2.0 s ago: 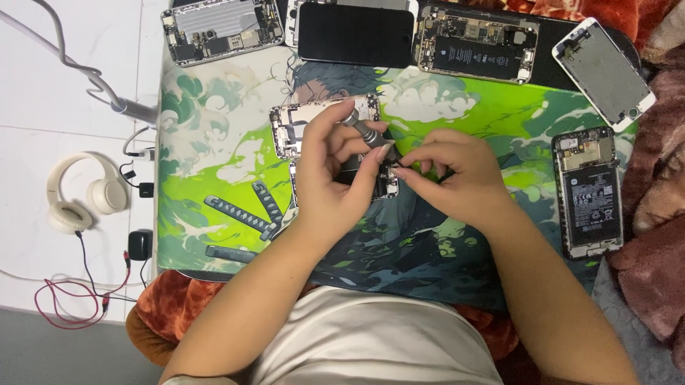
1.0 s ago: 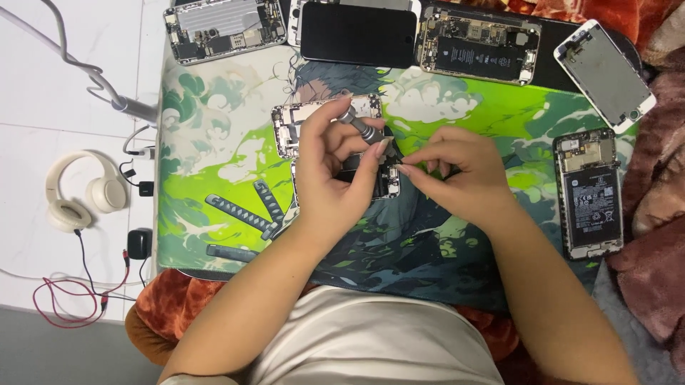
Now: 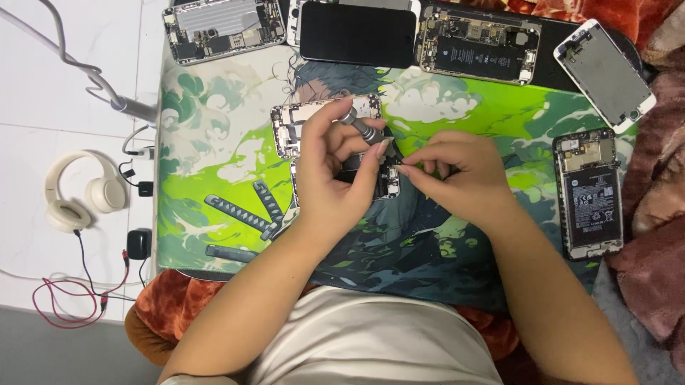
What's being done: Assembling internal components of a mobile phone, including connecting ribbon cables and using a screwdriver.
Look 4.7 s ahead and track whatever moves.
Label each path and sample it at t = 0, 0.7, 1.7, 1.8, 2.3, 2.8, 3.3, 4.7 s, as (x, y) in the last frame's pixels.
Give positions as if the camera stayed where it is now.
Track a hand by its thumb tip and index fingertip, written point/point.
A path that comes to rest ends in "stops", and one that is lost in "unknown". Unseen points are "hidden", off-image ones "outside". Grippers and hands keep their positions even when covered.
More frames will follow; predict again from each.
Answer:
silver precision screwdriver: (371, 135) (384, 152) hidden hidden hidden hidden (271, 131) (267, 123)
left hand: (378, 146)/(348, 102) (390, 163)/(388, 124) (428, 170)/(430, 158) (420, 169)/(421, 170) (397, 168)/(414, 174) (404, 172)/(417, 144) (285, 142)/(234, 104) (277, 131)/(234, 108)
right hand: (408, 167)/(405, 163) (400, 198)/(403, 149) (398, 193)/(408, 158) (401, 196)/(404, 155) (394, 199)/(404, 157) (393, 199)/(415, 165) (395, 203)/(401, 155) (399, 179)/(403, 153)

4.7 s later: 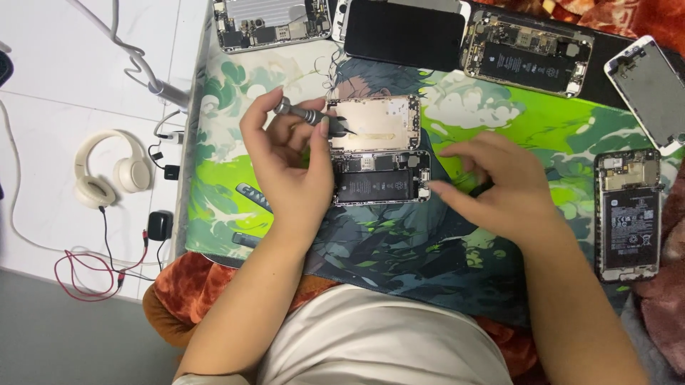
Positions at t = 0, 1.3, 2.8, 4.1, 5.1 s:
silver precision screwdriver: (312, 117) (371, 147) (409, 160) hidden (330, 133)
left hand: (320, 125)/(283, 99) (378, 159)/(337, 126) (415, 176)/(405, 141) (450, 194)/(482, 176) (311, 108)/(362, 79)
right hand: (433, 184)/(439, 157) (428, 174)/(429, 171) (418, 207)/(436, 151) (434, 198)/(445, 168) (421, 207)/(432, 154)

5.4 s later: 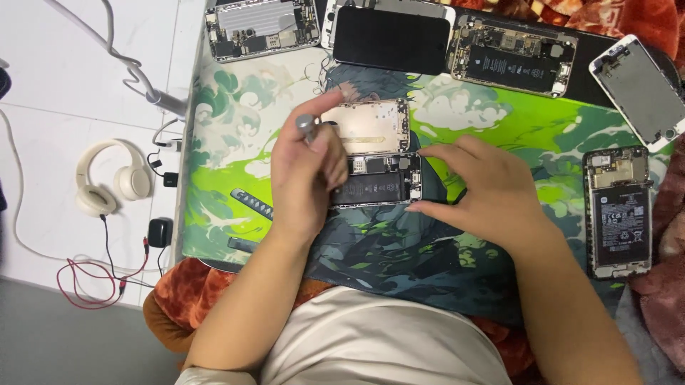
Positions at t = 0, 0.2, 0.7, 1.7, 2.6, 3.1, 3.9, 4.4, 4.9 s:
silver precision screwdriver: (310, 133) (309, 123) (327, 128) (353, 149) (354, 150) (354, 151) (351, 145) (359, 153) (363, 163)
left hand: (329, 135)/(339, 98) (310, 141)/(293, 69) (337, 133)/(324, 102) (357, 159)/(354, 127) (342, 188)/(377, 166) (356, 163)/(352, 135) (354, 159)/(342, 126) (363, 162)/(361, 133) (373, 176)/(339, 136)
right hand: (411, 210)/(422, 156) (411, 211)/(422, 155) (412, 211)/(422, 156) (410, 211)/(422, 156) (409, 212)/(422, 156) (409, 205)/(424, 149) (399, 210)/(405, 162) (399, 209)/(405, 163) (401, 177)/(396, 177)

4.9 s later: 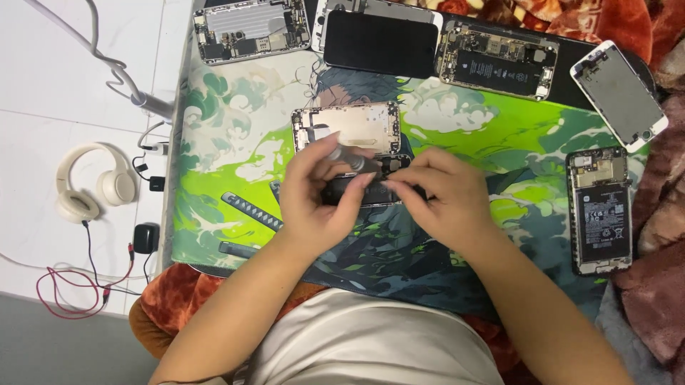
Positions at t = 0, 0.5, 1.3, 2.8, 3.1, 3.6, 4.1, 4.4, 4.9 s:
silver precision screwdriver: (356, 164) (367, 148) hidden (364, 150) (376, 156) (375, 156) (373, 156) (372, 156) (378, 165)
left hand: (366, 177)/(333, 137) (373, 160)/(366, 124) (367, 179)/(395, 153) (375, 164)/(360, 130) (384, 169)/(379, 135) (381, 194)/(414, 180) (398, 185)/(417, 156) (383, 167)/(371, 135) (398, 173)/(379, 141)
right hand: (394, 178)/(389, 178) (419, 172)/(417, 172) (418, 173)/(414, 171) (428, 154)/(425, 153) (418, 166)/(417, 164) (423, 165)/(416, 162) (421, 166)/(415, 162) (416, 172)/(414, 171) (402, 175)/(400, 171)

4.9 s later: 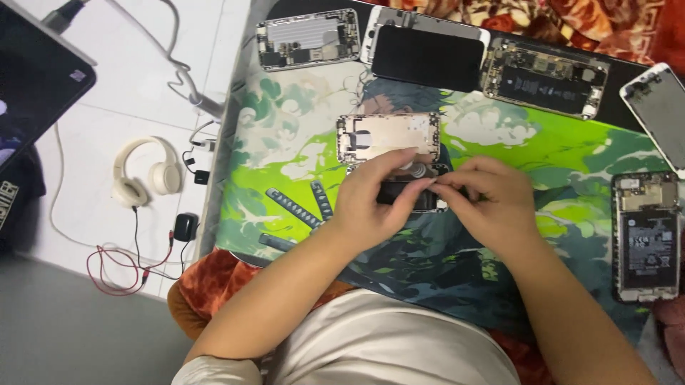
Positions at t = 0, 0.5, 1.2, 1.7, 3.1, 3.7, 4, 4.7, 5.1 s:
silver precision screwdriver: (418, 171) (406, 165) (405, 166) (411, 176) (423, 251) (418, 171) (430, 176) (431, 177) (438, 186)
left hand: (437, 180)/(422, 149) (421, 177)/(393, 146) (413, 177)/(388, 153) (416, 188)/(395, 165) (427, 286)/(447, 226) (429, 181)/(426, 149) (437, 187)/(441, 157) (437, 187)/(441, 160) (441, 194)/(450, 170)
right hand: (439, 183)/(437, 179) (449, 178)/(450, 178) (451, 180)/(453, 184) (447, 185)/(449, 187) (473, 182)/(471, 178) (453, 173)/(460, 172) stops

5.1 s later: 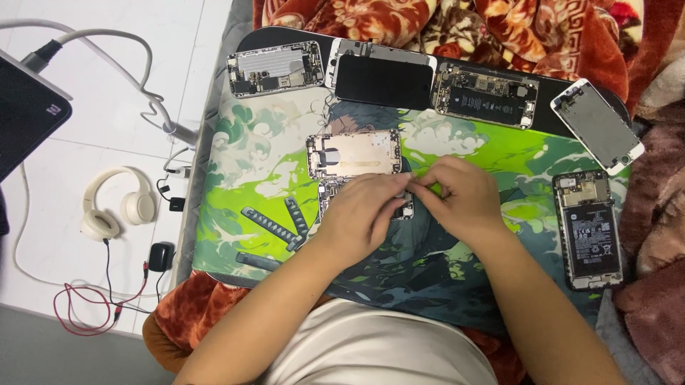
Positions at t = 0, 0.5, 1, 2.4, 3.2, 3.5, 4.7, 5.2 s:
silver precision screwdriver: (400, 194) hidden hidden (385, 179) (381, 180) (389, 189) hidden hidden
left hand: (404, 200)/(409, 179) (397, 219)/(436, 202) (384, 219)/(413, 203) (390, 194)/(379, 162) (389, 195)/(376, 163) (392, 201)/(389, 174) (404, 215)/(412, 195) (403, 215)/(411, 197)
right hand: (416, 182)/(421, 184) (423, 189)/(424, 187) (415, 183)/(419, 186) (407, 198)/(413, 197) (408, 199)/(415, 198) (410, 199)/(414, 200) (416, 186)/(417, 188) (430, 171)/(428, 190)

